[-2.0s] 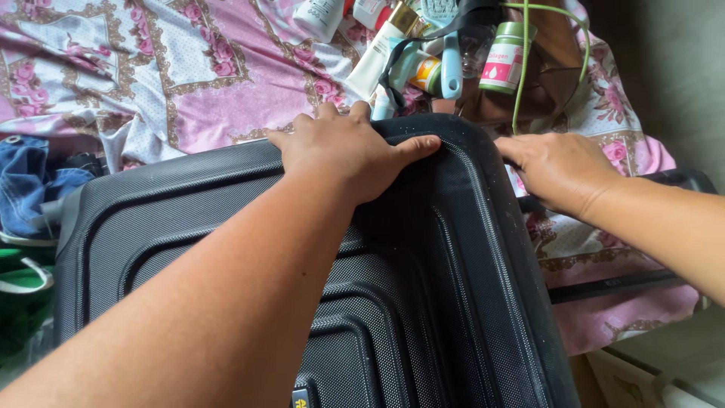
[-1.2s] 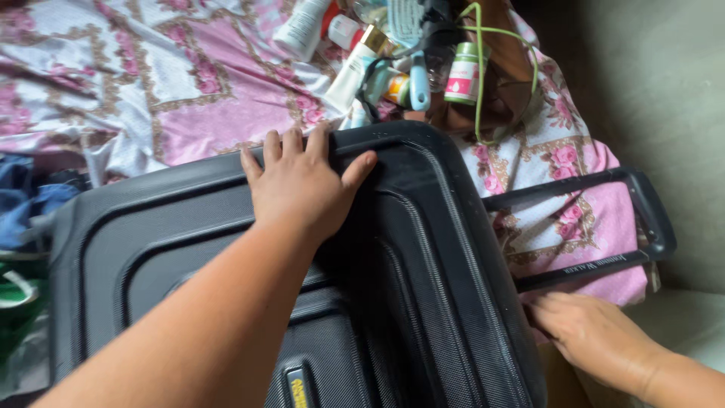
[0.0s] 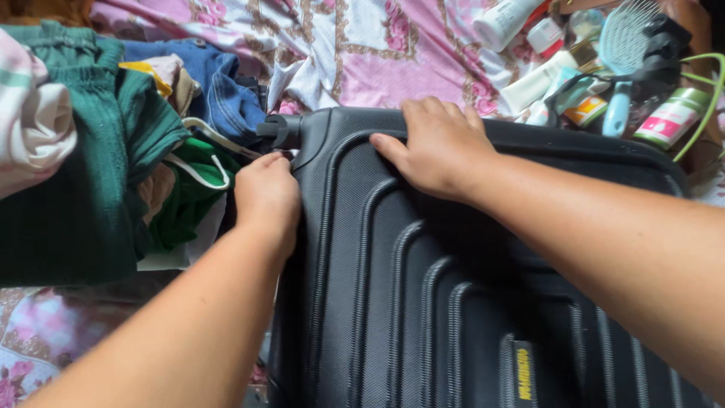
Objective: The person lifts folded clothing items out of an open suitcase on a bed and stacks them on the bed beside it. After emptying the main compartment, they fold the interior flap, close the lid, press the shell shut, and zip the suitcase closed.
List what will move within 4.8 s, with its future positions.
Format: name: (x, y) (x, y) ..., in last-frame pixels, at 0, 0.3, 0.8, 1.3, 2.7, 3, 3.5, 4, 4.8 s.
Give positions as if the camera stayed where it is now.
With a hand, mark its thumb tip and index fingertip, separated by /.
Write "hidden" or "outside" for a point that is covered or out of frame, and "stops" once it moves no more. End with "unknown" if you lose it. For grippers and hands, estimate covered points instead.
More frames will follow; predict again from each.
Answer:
black hard-shell suitcase: (487, 289) (495, 288) (485, 277) (482, 275) (487, 271) (487, 271) (492, 272) (490, 270) (502, 281)
left hand: (284, 155)/(295, 154) (305, 159)/(315, 148) (315, 146)/(323, 134) (335, 122)/(347, 111) (312, 145)/(318, 126) (304, 162)/(302, 150) (307, 175)/(311, 163) (285, 267)/(301, 252) (300, 317)/(291, 314)
right hand: (377, 140)/(407, 106) (323, 148)/(358, 115) (293, 158)/(320, 131) (291, 152)/(305, 122) (306, 151)/(320, 111) (305, 149)/(316, 112) (305, 159)/(317, 118) (316, 143)/(326, 105) (373, 171)/(379, 115)

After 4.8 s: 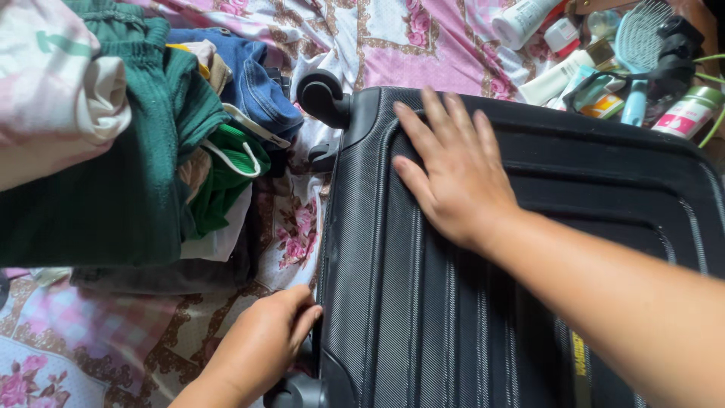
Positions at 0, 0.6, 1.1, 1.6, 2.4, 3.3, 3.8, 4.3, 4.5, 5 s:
black hard-shell suitcase: (527, 272) (504, 264) (481, 242) (468, 232) (459, 224) (505, 205) (508, 159) (504, 115) (516, 105) (528, 95)
left hand: (319, 312)/(308, 309) (276, 299)/(284, 288) (183, 301)/(224, 293) (236, 299)/(253, 283) (238, 304)/(256, 283) (248, 67)/(281, 92) (475, 104)/outside (476, 27)/outside (480, 6)/outside outside
right hand: (398, 163)/(404, 108) (527, 210)/(542, 160) (613, 217)/(658, 184) (689, 213)/(631, 215) (621, 290)/(605, 286) (701, 189)/(690, 193) outside (720, 169)/(698, 168) outside outside

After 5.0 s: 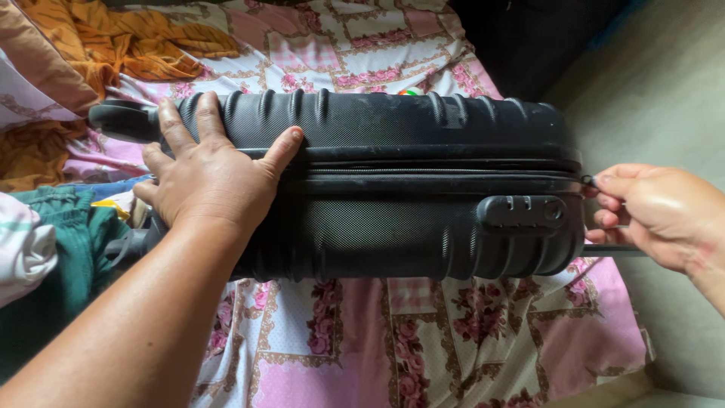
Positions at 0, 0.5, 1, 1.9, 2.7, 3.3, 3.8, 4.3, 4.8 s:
black hard-shell suitcase: (372, 184) (370, 182) (371, 182) (379, 183) (381, 189) (386, 177) stops
left hand: (300, 135)/(203, 91) (311, 136)/(213, 94) (316, 131)/(219, 89) (211, 176)/(227, 172) (212, 192)/(226, 195) (186, 178)/(194, 198) (177, 163)/(174, 167) (197, 163)/(189, 184) (259, 148)/(227, 184)
right hand: (603, 178)/(598, 192) (511, 152)/(510, 182) (383, 149)/(405, 152) (370, 152)/(361, 105) (370, 152)/(361, 104) (376, 145)/(366, 98) (384, 146)/(373, 97) (390, 150)/(375, 104) (425, 125)/(392, 102)

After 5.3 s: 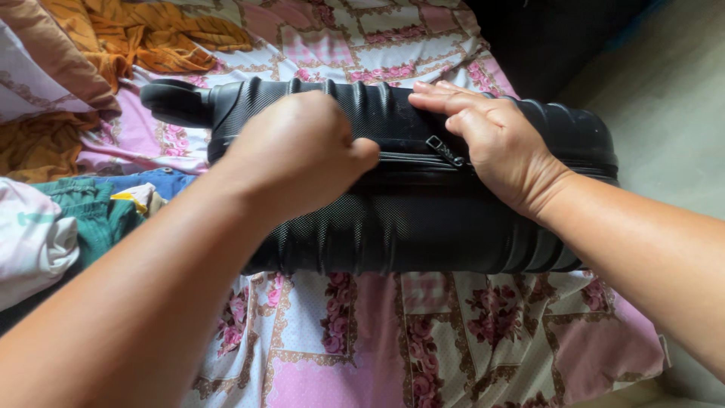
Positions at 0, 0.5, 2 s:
black hard-shell suitcase: (408, 178) (404, 184) (398, 190)
left hand: (371, 151)/(334, 166) (449, 162)/(412, 158) (410, 156)/(376, 95)
right hand: (457, 122)/(414, 103) (457, 125)/(411, 104) (435, 125)/(404, 99)

